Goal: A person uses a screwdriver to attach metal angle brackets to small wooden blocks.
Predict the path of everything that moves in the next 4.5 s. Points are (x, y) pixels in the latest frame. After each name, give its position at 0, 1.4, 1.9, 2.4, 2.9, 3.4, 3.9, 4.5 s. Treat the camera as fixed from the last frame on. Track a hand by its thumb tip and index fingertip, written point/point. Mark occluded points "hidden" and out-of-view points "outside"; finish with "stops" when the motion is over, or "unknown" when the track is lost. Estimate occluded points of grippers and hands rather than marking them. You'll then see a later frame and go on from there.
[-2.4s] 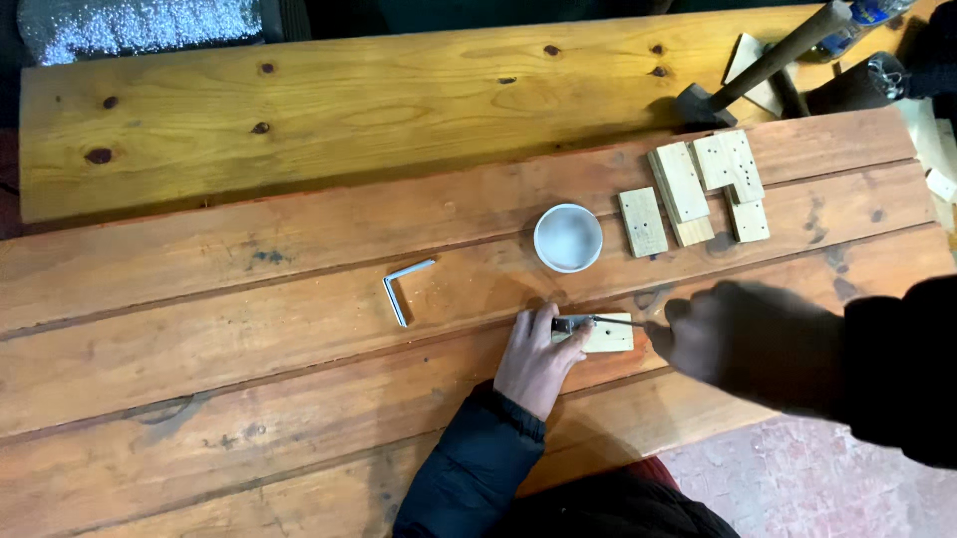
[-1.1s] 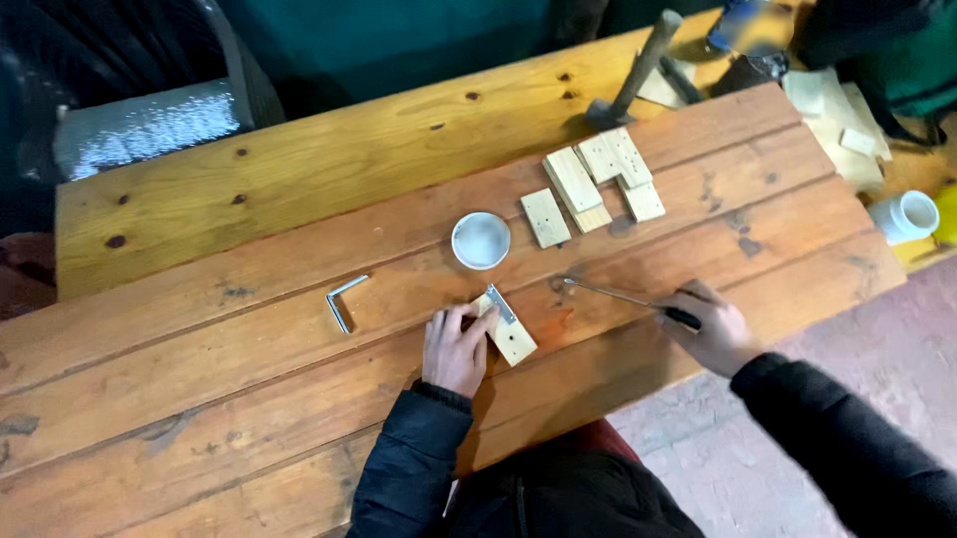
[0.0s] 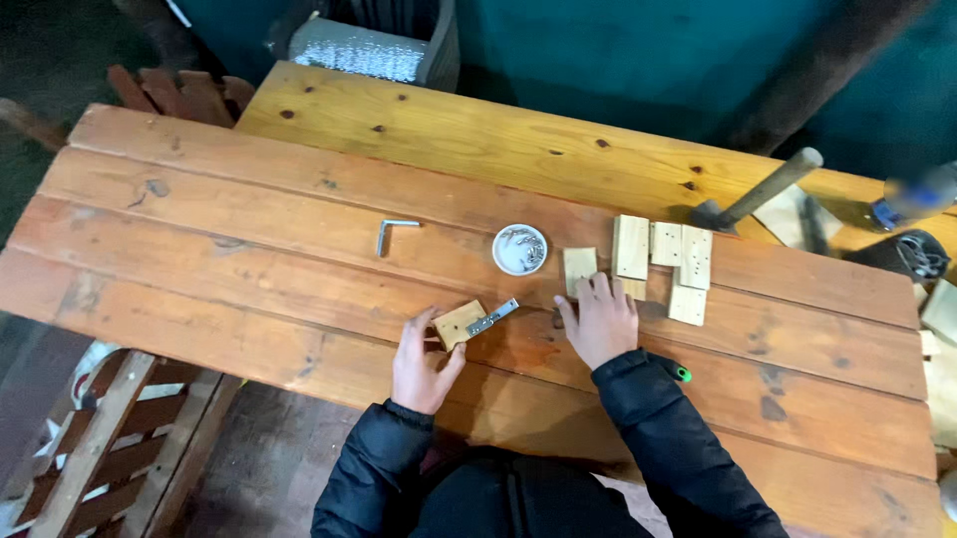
wooden block with metal angle bracket: (461, 323) (478, 287) stops
small pale wooden block: (580, 271) (489, 323) (486, 323) (479, 318) (478, 318) (478, 318) (478, 317) (476, 325)
left hand: (461, 347)/(437, 309) (455, 313)/(452, 301) (475, 333)/(474, 309) (470, 328)/(468, 302) stops
right hand: (557, 300)/(580, 292) (477, 360)/(480, 343) (481, 354)/(477, 345) (473, 352)/(471, 340) (468, 349)/(467, 336) (471, 349)/(468, 335) (472, 350)/(467, 336) (527, 262)/(525, 259)

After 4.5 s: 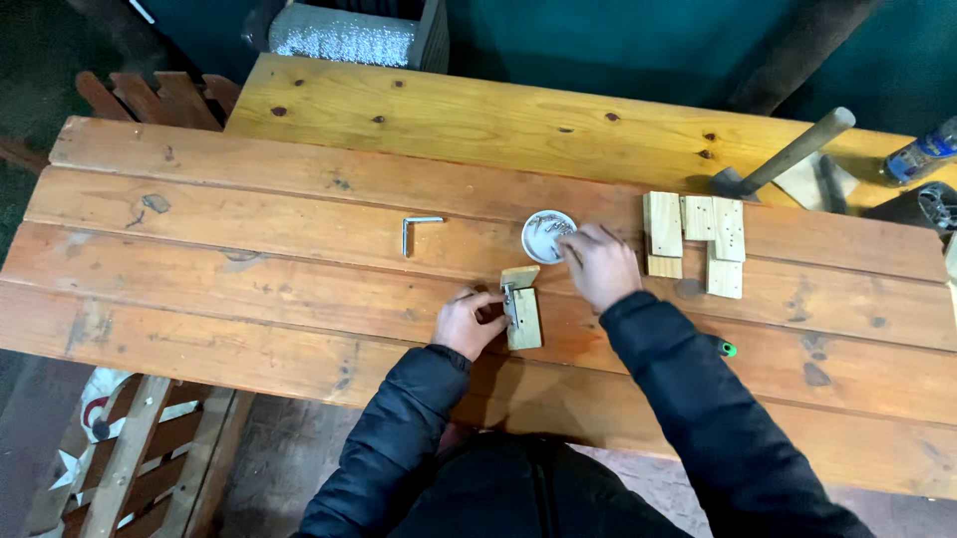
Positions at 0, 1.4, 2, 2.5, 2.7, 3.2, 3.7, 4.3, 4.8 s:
screwdriver with black and green handle: (718, 345) (718, 345) (718, 345) (665, 325) (661, 307) (520, 274) (497, 271) (498, 268) (428, 264)
right hand: (564, 249)/(561, 247) (510, 307)/(513, 301) (512, 303)/(514, 298) (708, 357)/(703, 331) (702, 335)/(707, 310) (592, 281)/(597, 247) (574, 275)/(579, 243) (570, 273)/(579, 242) (514, 284)/(500, 271)

